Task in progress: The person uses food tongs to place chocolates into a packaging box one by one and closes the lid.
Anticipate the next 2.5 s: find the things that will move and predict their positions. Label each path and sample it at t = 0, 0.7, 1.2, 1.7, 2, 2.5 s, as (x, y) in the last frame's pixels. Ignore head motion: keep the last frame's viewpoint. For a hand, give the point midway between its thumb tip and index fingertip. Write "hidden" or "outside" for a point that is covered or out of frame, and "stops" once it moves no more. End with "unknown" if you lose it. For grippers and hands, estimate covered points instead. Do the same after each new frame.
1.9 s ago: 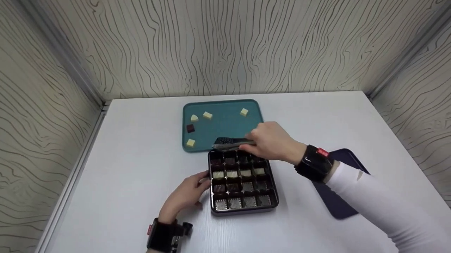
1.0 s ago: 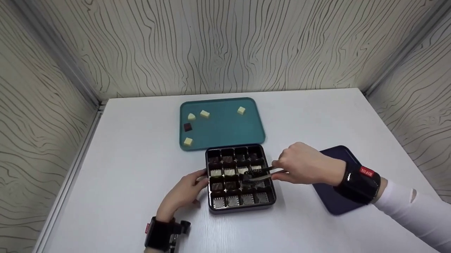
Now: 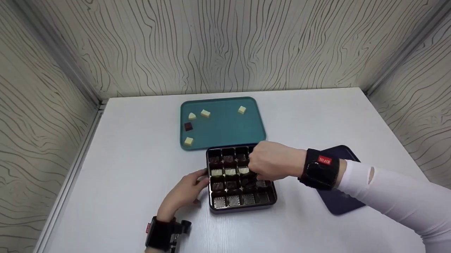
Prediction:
metal food tongs: (252, 176) (252, 173) (261, 153) (226, 133) (207, 124) hidden
right hand: (270, 182) (273, 179) (277, 163) (239, 143) (222, 133) unknown

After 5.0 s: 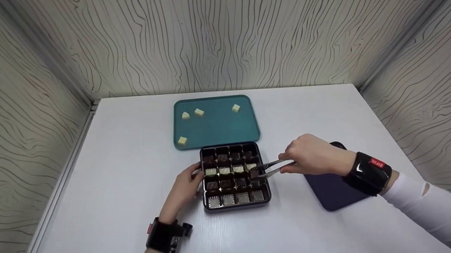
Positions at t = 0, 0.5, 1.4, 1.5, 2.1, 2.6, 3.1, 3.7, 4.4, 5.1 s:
metal food tongs: (275, 167) (272, 169) (266, 174) (266, 174) (267, 173) (272, 152) (260, 114) (252, 107) (250, 108) (247, 122)
square white chocolate: (236, 108) (236, 108) (236, 108) (236, 108) (236, 108) (236, 108) (236, 108) (236, 108) (234, 107) (225, 123)
right hand: (291, 175) (287, 176) (277, 179) (277, 179) (279, 179) (287, 161) (274, 127) (262, 118) (259, 118) (257, 133)

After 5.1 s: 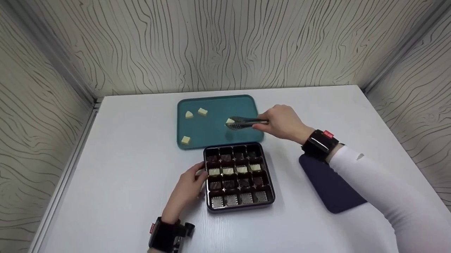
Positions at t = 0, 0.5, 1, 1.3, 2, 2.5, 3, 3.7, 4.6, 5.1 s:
metal food tongs: (252, 122) (252, 158) (239, 189) (237, 190) (222, 198) (220, 200) (223, 198) (245, 158) (209, 134) (205, 136)
square white chocolate: (230, 122) (228, 161) (217, 195) (217, 197) (215, 199) stops
right hand: (261, 134) (269, 169) (257, 196) (254, 197) (233, 197) (230, 195) (236, 198) (264, 166) (223, 144) (216, 145)

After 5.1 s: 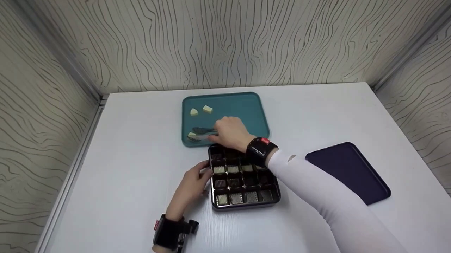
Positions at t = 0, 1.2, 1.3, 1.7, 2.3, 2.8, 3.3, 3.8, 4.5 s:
metal food tongs: (210, 134) (247, 144) (253, 149) (260, 177) (256, 191) (248, 193) stops
square white chocolate: (192, 136) (224, 143) (229, 149) (235, 179) (237, 195) (236, 197) stops
right hand: (221, 143) (258, 154) (265, 161) (281, 186) (277, 198) (266, 196) (260, 196) (263, 200) (264, 195)

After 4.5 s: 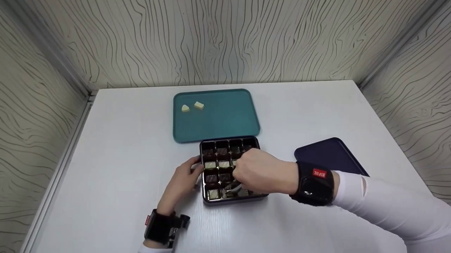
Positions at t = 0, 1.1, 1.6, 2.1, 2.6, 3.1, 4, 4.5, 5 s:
metal food tongs: (236, 186) hidden hidden hidden (235, 148) (224, 108) (212, 103) (214, 102) (241, 125)
rectangular white chocolate: (199, 105) (199, 105) (199, 105) (199, 105) (199, 105) (199, 105) (197, 103) (198, 102) (217, 125)
right hand: (254, 188) (235, 191) (243, 186) (235, 190) (256, 155) (237, 117) (223, 109) (228, 112) (252, 135)

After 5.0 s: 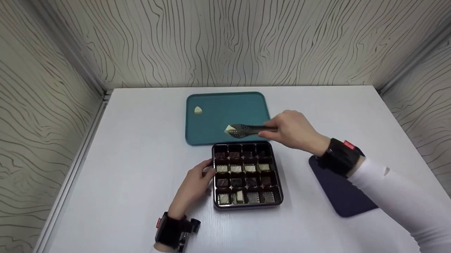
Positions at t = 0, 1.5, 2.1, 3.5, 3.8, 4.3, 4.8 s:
metal food tongs: (254, 130) (273, 191) (264, 193) (262, 131) (234, 118) (212, 109) (210, 110)
rectangular white chocolate: (230, 129) (254, 195) stops
right hand: (266, 141) (291, 198) (282, 199) (275, 146) (248, 131) (224, 119) (220, 119)

